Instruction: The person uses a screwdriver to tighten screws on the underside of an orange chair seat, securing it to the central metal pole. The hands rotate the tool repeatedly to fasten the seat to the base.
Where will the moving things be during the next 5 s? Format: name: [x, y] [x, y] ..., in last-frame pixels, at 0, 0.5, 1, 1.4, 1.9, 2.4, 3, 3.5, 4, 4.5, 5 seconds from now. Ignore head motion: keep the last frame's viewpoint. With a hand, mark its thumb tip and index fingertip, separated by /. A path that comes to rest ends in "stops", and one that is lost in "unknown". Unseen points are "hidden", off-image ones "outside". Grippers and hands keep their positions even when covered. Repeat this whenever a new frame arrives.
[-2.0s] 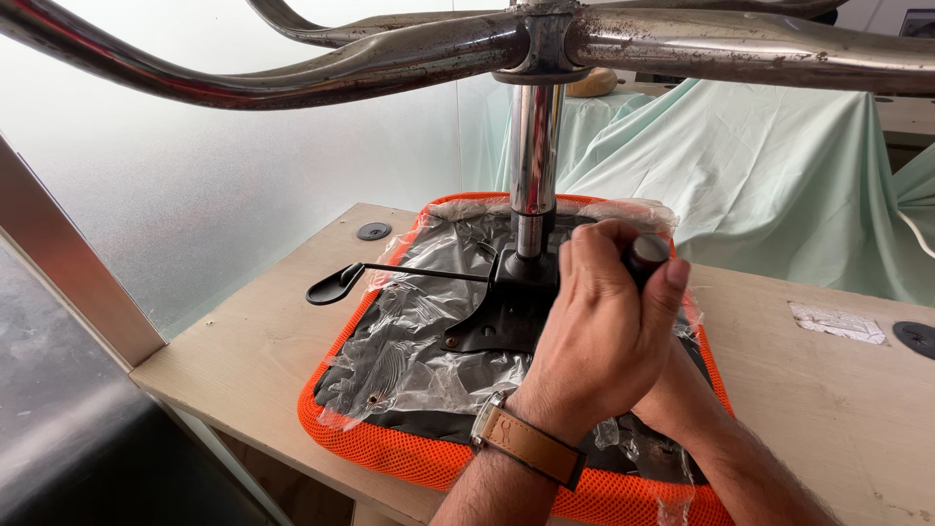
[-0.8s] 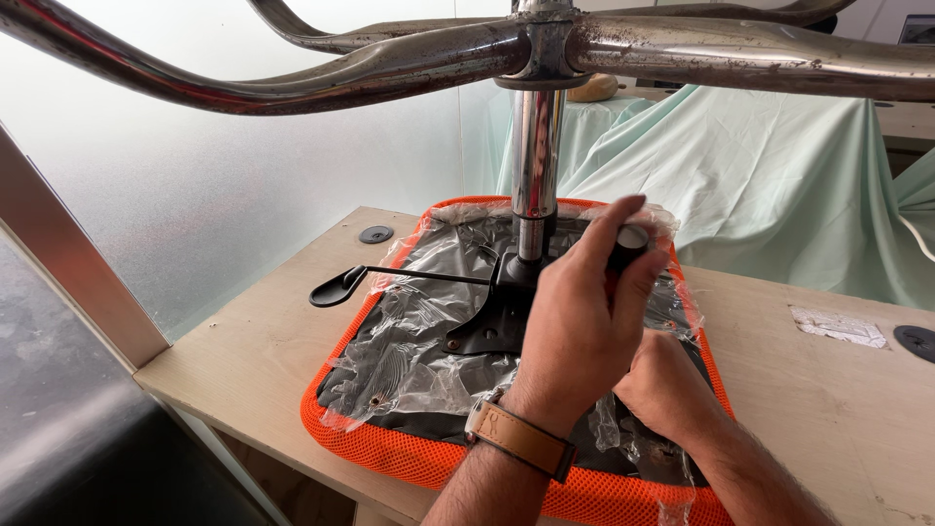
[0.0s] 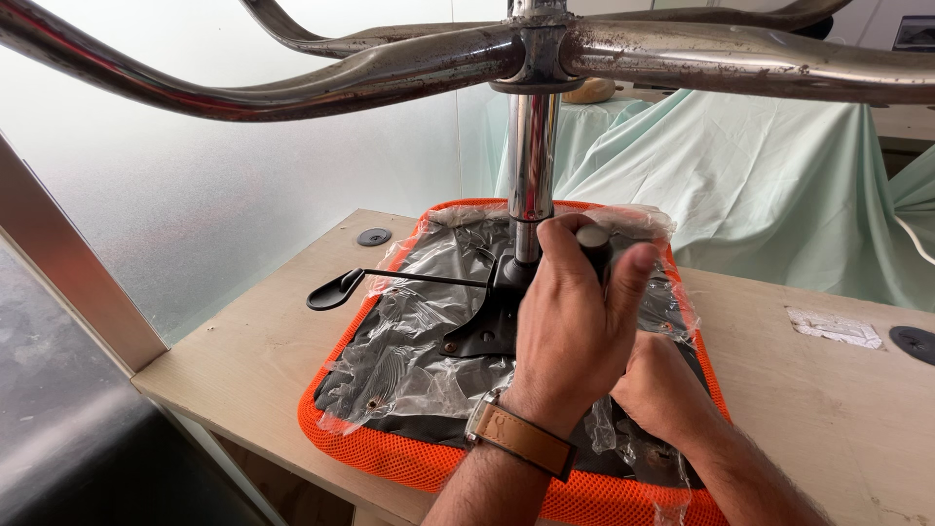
red and black screwdriver: [593, 266] [598, 269] [619, 276] [614, 265] [615, 255] [603, 245] [606, 252] [592, 276] [603, 269] [608, 277] [617, 268]
left hand: [645, 259]/[586, 234] [647, 262]/[588, 241] [674, 285]/[620, 259] [643, 262]/[622, 214] [636, 255]/[609, 211] [627, 240]/[592, 204] [642, 253]/[604, 233] [645, 262]/[596, 264] [652, 269]/[589, 247] [667, 270]/[647, 246] [653, 267]/[607, 247]
right hand: [597, 370]/[609, 369] [594, 367]/[602, 357] [587, 370]/[599, 359] [586, 372]/[596, 358] [591, 369]/[602, 361] [586, 369]/[599, 358] [597, 363]/[608, 367] [585, 370]/[603, 356] [585, 375]/[591, 367] [583, 372]/[587, 351] [574, 376]/[584, 331]

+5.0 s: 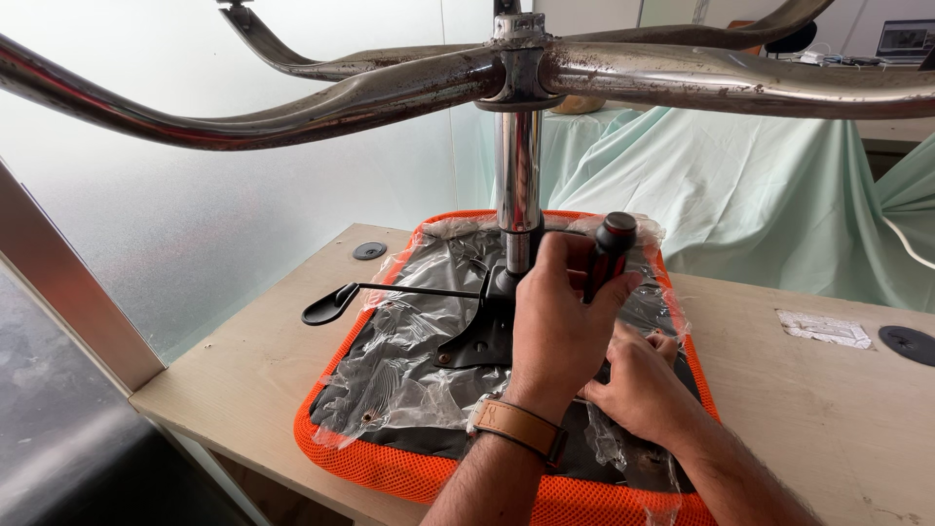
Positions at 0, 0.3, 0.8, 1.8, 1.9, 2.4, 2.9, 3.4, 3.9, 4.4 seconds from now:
red and black screwdriver: [602, 278] [581, 290] [562, 265] [566, 295] [567, 293] [575, 297] [557, 301] [528, 290] [529, 304] [557, 306]
small brass-colored screw: hidden hidden hidden hidden hidden hidden [580, 388] [590, 391] [640, 447] [652, 456]
left hand: [636, 276]/[592, 256] [646, 279]/[567, 255] [588, 252]/[574, 248] [622, 285]/[571, 296] [623, 285]/[571, 300] [630, 290]/[586, 300] [589, 304]/[557, 305] [547, 265]/[550, 258] [539, 273]/[548, 268] [582, 283]/[580, 270]
right hand: [567, 384]/[576, 339] [567, 382]/[574, 350] [567, 377]/[565, 340] [566, 390]/[570, 378] [567, 388]/[573, 374] [571, 394]/[573, 370] [584, 398]/[578, 384] [582, 404]/[581, 388] [642, 460]/[634, 442] [655, 470]/[648, 447]

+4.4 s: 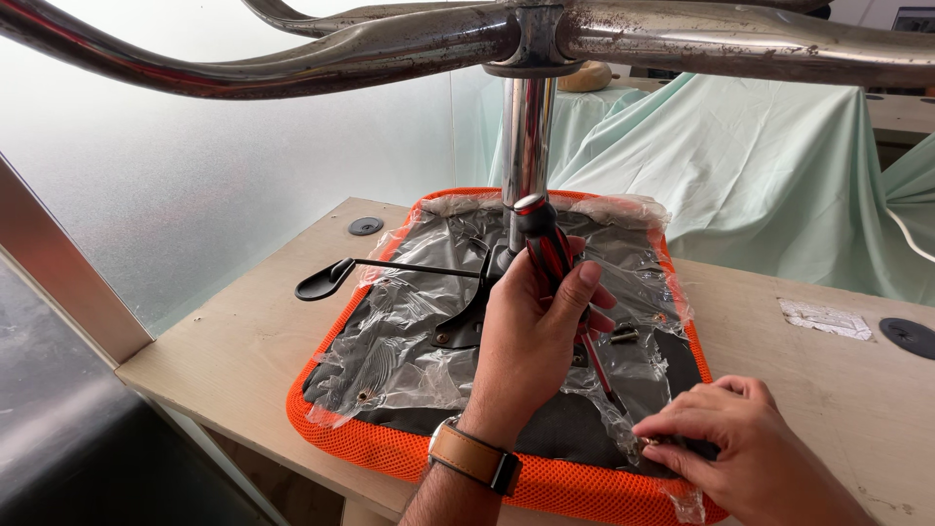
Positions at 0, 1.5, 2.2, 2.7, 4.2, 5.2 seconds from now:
red and black screwdriver: [562, 288] [582, 283] [629, 313] [646, 319] [630, 307] [619, 289]
left hand: [590, 265]/[587, 251] [617, 271]/[606, 242] [673, 307]/[651, 301] [688, 318]/[669, 309] [645, 316]/[632, 204] [638, 290]/[636, 232]
right hand: [650, 456]/[645, 432] [642, 459]/[639, 441] [641, 458]/[642, 439] [639, 457]/[643, 443] [627, 452]/[651, 444] [630, 451]/[644, 437]

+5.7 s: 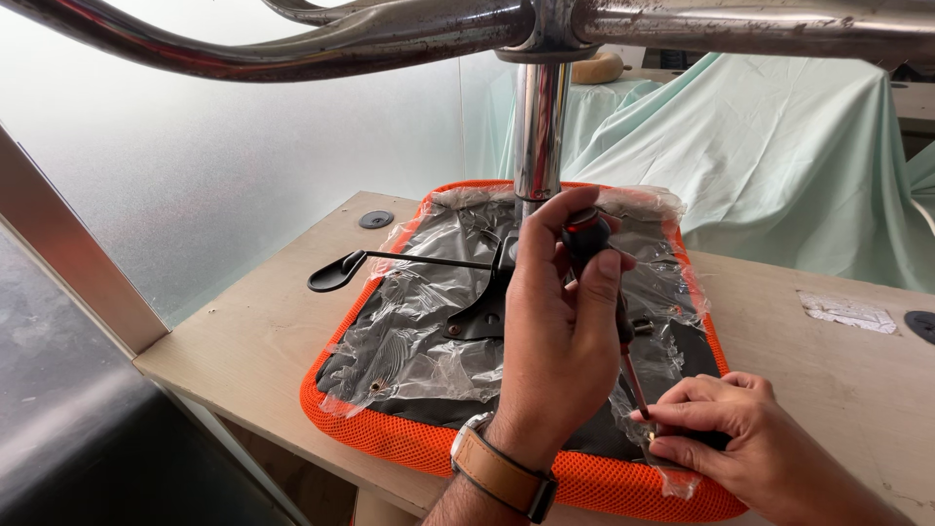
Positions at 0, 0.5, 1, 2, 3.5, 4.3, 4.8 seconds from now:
red and black screwdriver: [609, 300] [598, 299] [638, 294] [661, 283] [671, 281] [666, 283] [665, 291]
small brass-colored screw: [652, 435] [655, 436] [666, 435] [669, 440] [667, 437] [668, 439] [674, 444]
left hand: [609, 255]/[591, 197] [591, 250]/[568, 197] [673, 281]/[655, 220] [687, 269]/[682, 200] [701, 275]/[699, 193] [698, 267]/[671, 175] [702, 280]/[685, 200]
right hand: [658, 448]/[640, 424] [663, 452]/[651, 433] [663, 452]/[670, 437] [665, 456]/[675, 435] [675, 448]/[674, 426] [677, 456]/[675, 434] [672, 462]/[679, 449]

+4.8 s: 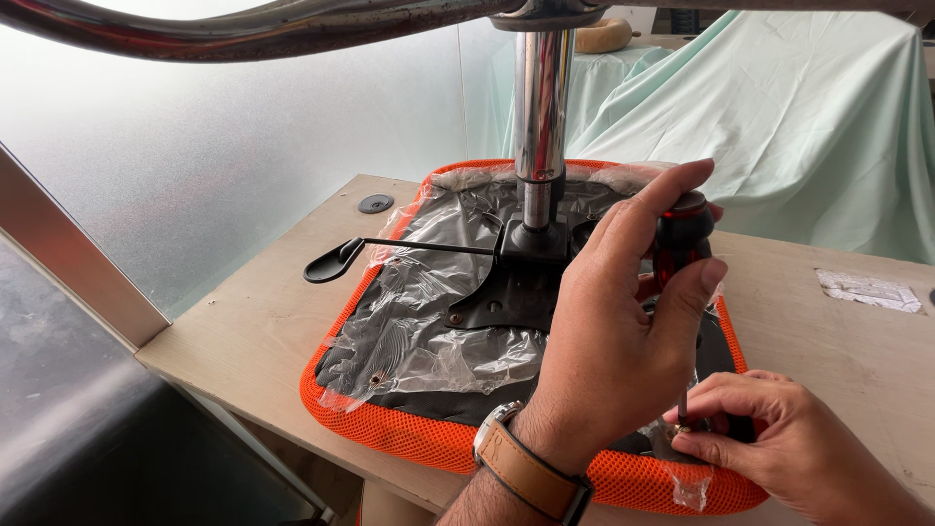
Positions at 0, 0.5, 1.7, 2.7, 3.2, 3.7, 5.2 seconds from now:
red and black screwdriver: [675, 278] [705, 271] [668, 287] [648, 275] [646, 296] [644, 307] [682, 273]
small brass-colored screw: [682, 428] [668, 430] [692, 390] [703, 416] [711, 417] hidden [678, 428]
left hand: [715, 265]/[698, 177] [722, 279]/[740, 195] [708, 283]/[703, 206] [685, 270]/[650, 195] [676, 306]/[656, 240] [671, 324]/[651, 254] [728, 272]/[718, 182]
right hand: [680, 447]/[687, 433] [678, 447]/[686, 434] [695, 404]/[700, 384] [710, 434]/[701, 410] [724, 427]/[713, 406] [719, 447]/[713, 430] [687, 448]/[694, 423]

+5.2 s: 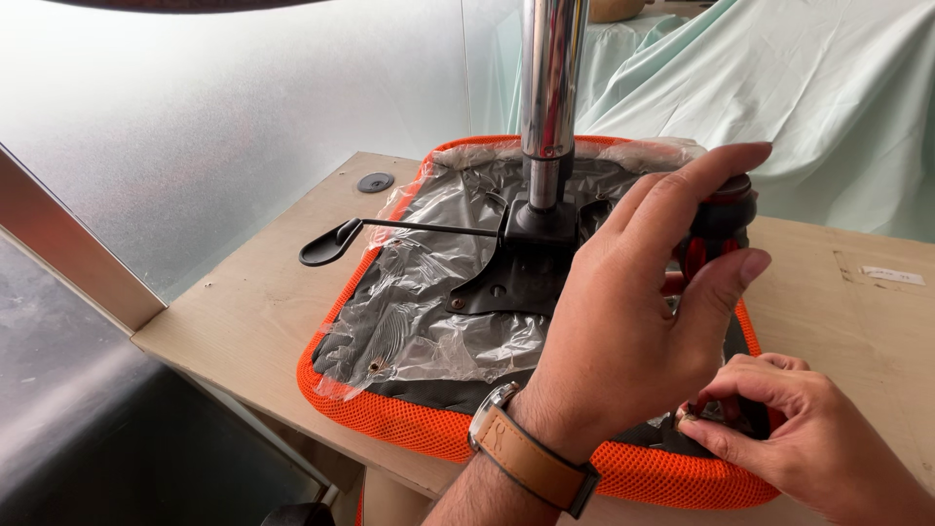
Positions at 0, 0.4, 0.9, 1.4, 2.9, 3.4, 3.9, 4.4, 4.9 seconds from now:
red and black screwdriver: [707, 260] [729, 265] [767, 266] [766, 269] [735, 255] [754, 250] [755, 276] [737, 285] [732, 278]
left hand: [760, 259]/[754, 159] [820, 249]/[785, 150] [858, 278]/[808, 155] [843, 286]/[814, 165] [771, 273]/[752, 122] [793, 281]/[784, 148] [803, 280]/[789, 161] [798, 294]/[759, 172] [802, 302]/[756, 168]
right hand: [696, 436]/[703, 411] [686, 428]/[686, 403] [675, 426]/[695, 405] [673, 422]/[672, 413] [675, 422]/[680, 412] [686, 427]/[684, 412] [679, 424]/[680, 407] stops

